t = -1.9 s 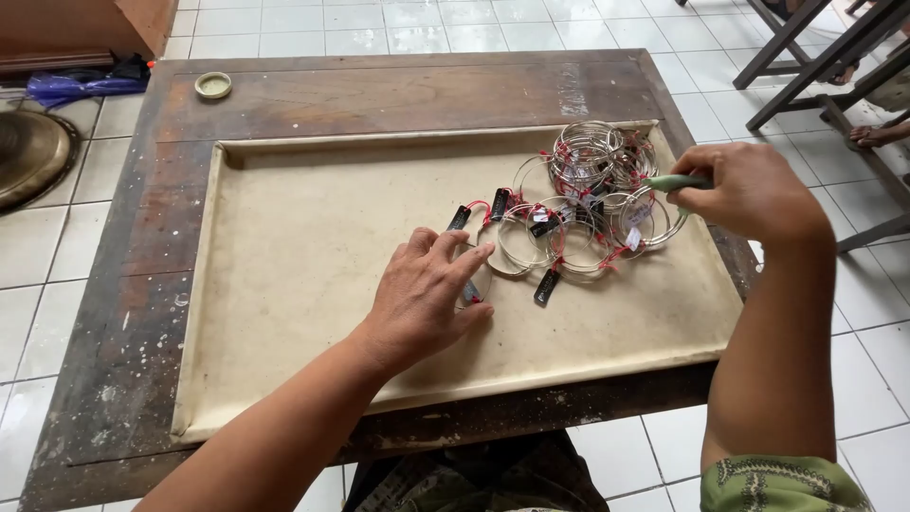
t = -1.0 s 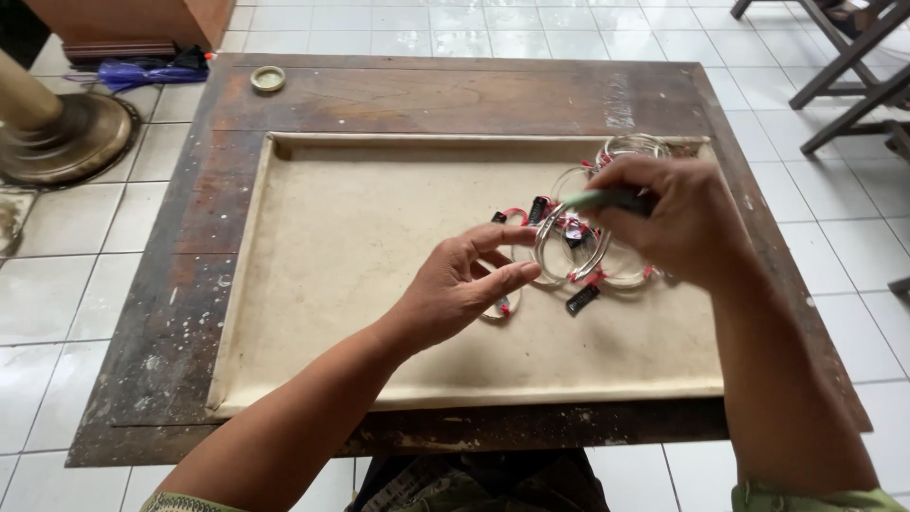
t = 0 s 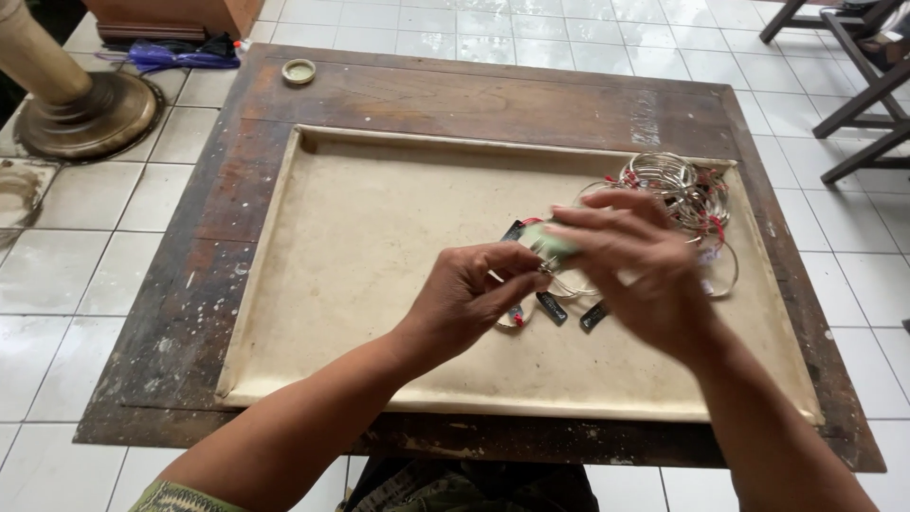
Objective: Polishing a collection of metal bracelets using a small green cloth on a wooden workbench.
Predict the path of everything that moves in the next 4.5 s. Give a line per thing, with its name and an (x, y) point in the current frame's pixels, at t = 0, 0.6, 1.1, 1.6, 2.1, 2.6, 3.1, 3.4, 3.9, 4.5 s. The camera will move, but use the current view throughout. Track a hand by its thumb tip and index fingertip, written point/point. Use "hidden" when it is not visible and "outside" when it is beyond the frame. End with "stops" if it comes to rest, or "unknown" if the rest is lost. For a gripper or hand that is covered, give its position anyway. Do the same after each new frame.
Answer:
small green polishing cloth: (552, 243) (588, 291) (603, 291) (576, 287) (576, 268) (580, 292) (595, 274) (576, 288) (594, 279) (391, 473)
multi-band silver bracelet with tag: (549, 260) (566, 292) (575, 296) (554, 285) (547, 266) (556, 283) (557, 277) (553, 290) (560, 284) (434, 358)
left hand: (548, 283)/(555, 277) (553, 299)/(555, 304) (552, 300)/(552, 308) (555, 293)/(547, 302) (524, 255)/(533, 263) (548, 294)/(549, 296) (523, 263)/(532, 272) (557, 301)/(555, 310) (540, 283)/(542, 287) (373, 402)/(382, 387)
right hand: (565, 259)/(555, 232) (591, 299)/(595, 309) (609, 290)/(618, 309) (564, 280)/(585, 309) (600, 278)/(585, 285) (588, 304)/(577, 310) (603, 285)/(594, 294) (562, 303)/(569, 317) (593, 285)/(584, 308) (509, 375)/(546, 363)

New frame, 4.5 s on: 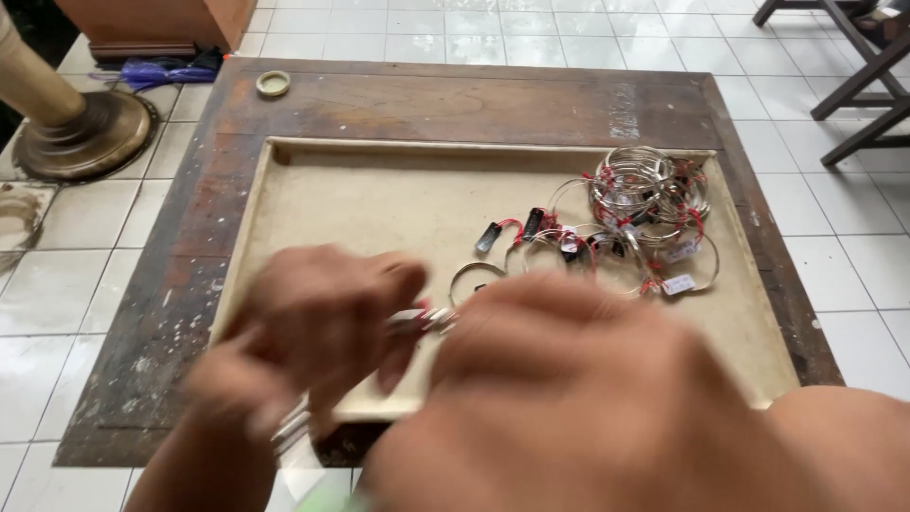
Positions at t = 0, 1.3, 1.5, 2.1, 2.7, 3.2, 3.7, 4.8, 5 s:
small green polishing cloth: (324, 496) (549, 223) (553, 243) (553, 265) (557, 274) (545, 283) (557, 225) (546, 202) (531, 197)
multi-band silver bracelet with tag: (363, 377) (523, 242) (521, 246) (520, 269) (522, 275) (520, 286) (508, 229) (515, 226) (519, 226)
left hand: (260, 434)/(309, 409) (485, 226)/(495, 257) (488, 230)/(491, 260) (505, 253)/(489, 283) (499, 270)/(467, 297) (514, 279)/(521, 293) (453, 215)/(463, 258) (478, 247)/(504, 270) (486, 252)/(506, 279)
right hand: (451, 389)/(490, 375) (571, 213)/(531, 236) (572, 247)/(532, 241) (562, 271)/(539, 282) (563, 270)/(531, 254) (562, 280)/(528, 282) (562, 217)/(535, 229) (555, 215)/(554, 200) (545, 210)/(547, 206)

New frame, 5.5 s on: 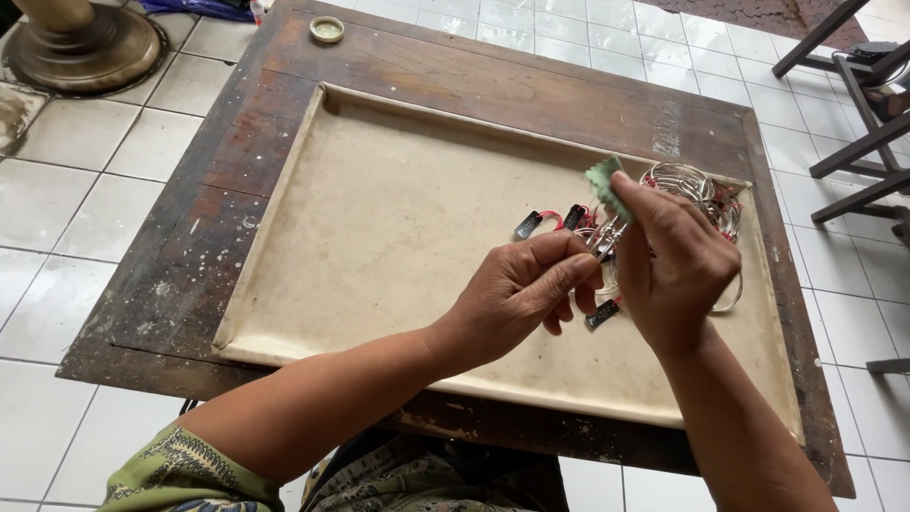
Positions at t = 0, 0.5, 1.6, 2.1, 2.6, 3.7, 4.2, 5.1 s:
small green polishing cloth: (607, 185) (594, 195) (582, 212) (598, 205) (585, 208) (594, 205) (591, 205) (576, 211)
multi-band silver bracelet with tag: (606, 236) (602, 232) (605, 235) (597, 243) (602, 245) (589, 241) (576, 183) (609, 232)
left hand: (589, 258)/(599, 284) (585, 259)/(597, 284) (589, 271)/(594, 293) (584, 258)/(595, 283) (594, 291)/(601, 296) (591, 276)/(578, 300) (563, 228)/(573, 262) (600, 270)/(579, 307)
right hand: (631, 201)/(611, 184) (611, 205)/(599, 196) (598, 205)/(581, 201) (613, 215)/(596, 202) (599, 210)/(584, 187) (606, 216)/(590, 195) (612, 201)/(564, 221) (581, 207)/(561, 234)

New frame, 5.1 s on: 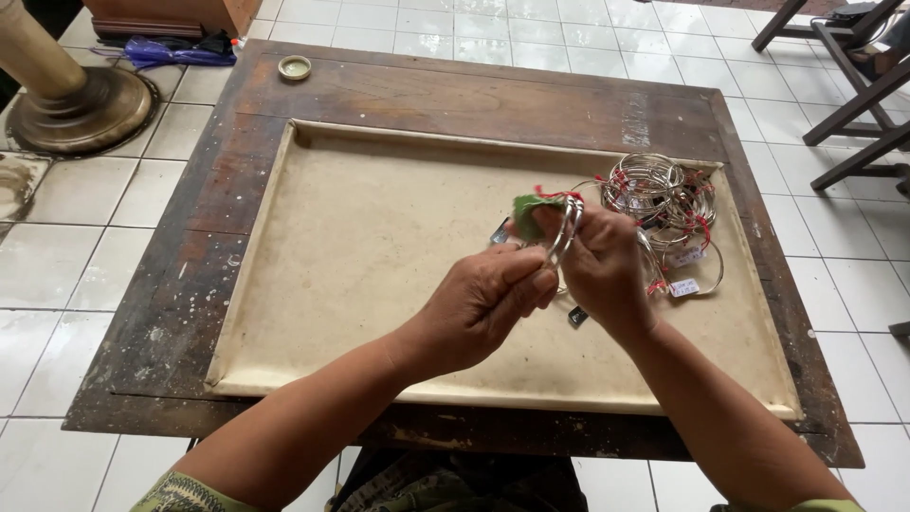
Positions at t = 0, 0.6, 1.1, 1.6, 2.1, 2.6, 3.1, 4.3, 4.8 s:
small green polishing cloth: (533, 215) (547, 205) (552, 197) (559, 190) (535, 211) (554, 192) (562, 191) (548, 207) (534, 217)
multi-band silver bracelet with tag: (563, 232) (562, 231) (558, 221) (543, 224) (527, 239) (551, 224) (562, 225) (585, 239) (542, 248)
left hand: (553, 270)/(543, 308) (545, 266)/(538, 311) (546, 272)/(550, 244) (535, 245)/(536, 207) (526, 239)/(540, 263) (532, 255)/(550, 272) (535, 253)/(553, 276) (562, 277)/(568, 287) (530, 234)/(538, 268)
right hand: (536, 210)/(523, 239) (555, 202)/(545, 204) (555, 200)/(549, 206) (565, 203)/(552, 179) (528, 232)/(518, 214) (557, 195)/(547, 178) (566, 194)/(561, 177) (544, 212)/(525, 210) (549, 220)/(538, 219)

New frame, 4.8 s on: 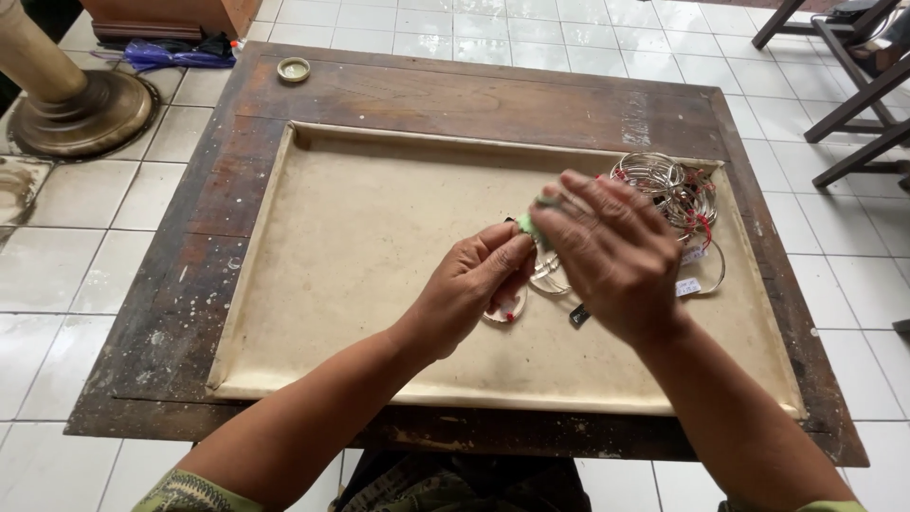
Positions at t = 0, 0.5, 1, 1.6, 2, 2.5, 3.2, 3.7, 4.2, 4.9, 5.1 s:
small green polishing cloth: (533, 218) (542, 258) (523, 252) (510, 262) (531, 251) (568, 228) (542, 227) (559, 224) (537, 245) (520, 271) (545, 270)
multi-band silver bracelet with tag: (542, 249) (516, 230) (506, 227) (493, 223) (512, 224) (536, 250) (549, 257) (531, 210) (516, 202) (497, 226) (502, 241)
left hand: (529, 236)/(538, 269) (496, 192)/(526, 178) (520, 225)/(526, 190) (465, 186)/(502, 171) (499, 221)/(532, 185) (505, 256)/(526, 275) (535, 293)/(537, 312) (493, 181)/(518, 187) (520, 191)/(537, 150) (505, 217)/(505, 170) (527, 239)/(519, 182)
right hand: (548, 221)/(537, 220) (539, 275)/(525, 261) (513, 251)/(503, 267) (505, 262)/(499, 263) (518, 254)/(520, 284) (556, 248)/(536, 257) (548, 226)/(526, 215) (545, 239)/(538, 237) (535, 250)/(519, 272) (529, 274)/(517, 268) (536, 267)/(529, 272)

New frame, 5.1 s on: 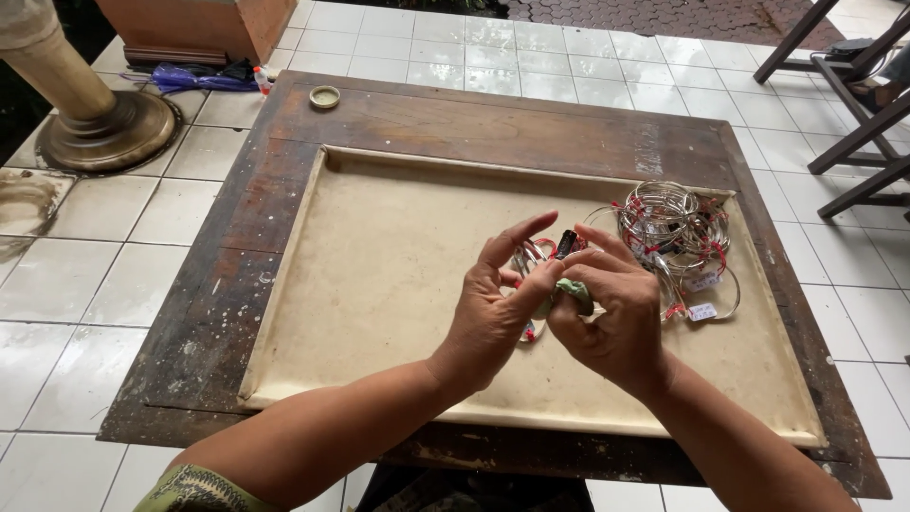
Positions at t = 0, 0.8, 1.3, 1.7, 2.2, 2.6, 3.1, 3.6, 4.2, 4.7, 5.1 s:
small green polishing cloth: (572, 293) (575, 255) (584, 267) (591, 252) (622, 226) (602, 235) (579, 246) (597, 241) (617, 235) (567, 245) (583, 252)
multi-band silver bracelet with tag: (530, 265) (536, 241) (544, 247) (558, 258) (583, 253) (548, 268) (563, 260) (549, 274) (548, 250) (551, 271) (560, 269)
left hand: (556, 263)/(547, 209) (572, 293)/(540, 191) (561, 287)/(539, 203) (543, 282)/(566, 208) (543, 252)/(563, 262) (541, 256)/(554, 266) (560, 281)/(562, 276) (548, 279)/(548, 302) (533, 254)/(545, 274) (544, 280)/(553, 298) (546, 282)/(554, 301)
right hand: (562, 290)/(556, 295) (580, 264)/(541, 273) (586, 283)/(553, 278) (591, 256)/(564, 265) (628, 218)/(598, 228) (560, 258)/(523, 223) (580, 246)/(547, 232) (556, 259)/(528, 231) (624, 201)/(601, 215) (554, 261)/(555, 245) (572, 272)/(578, 270)

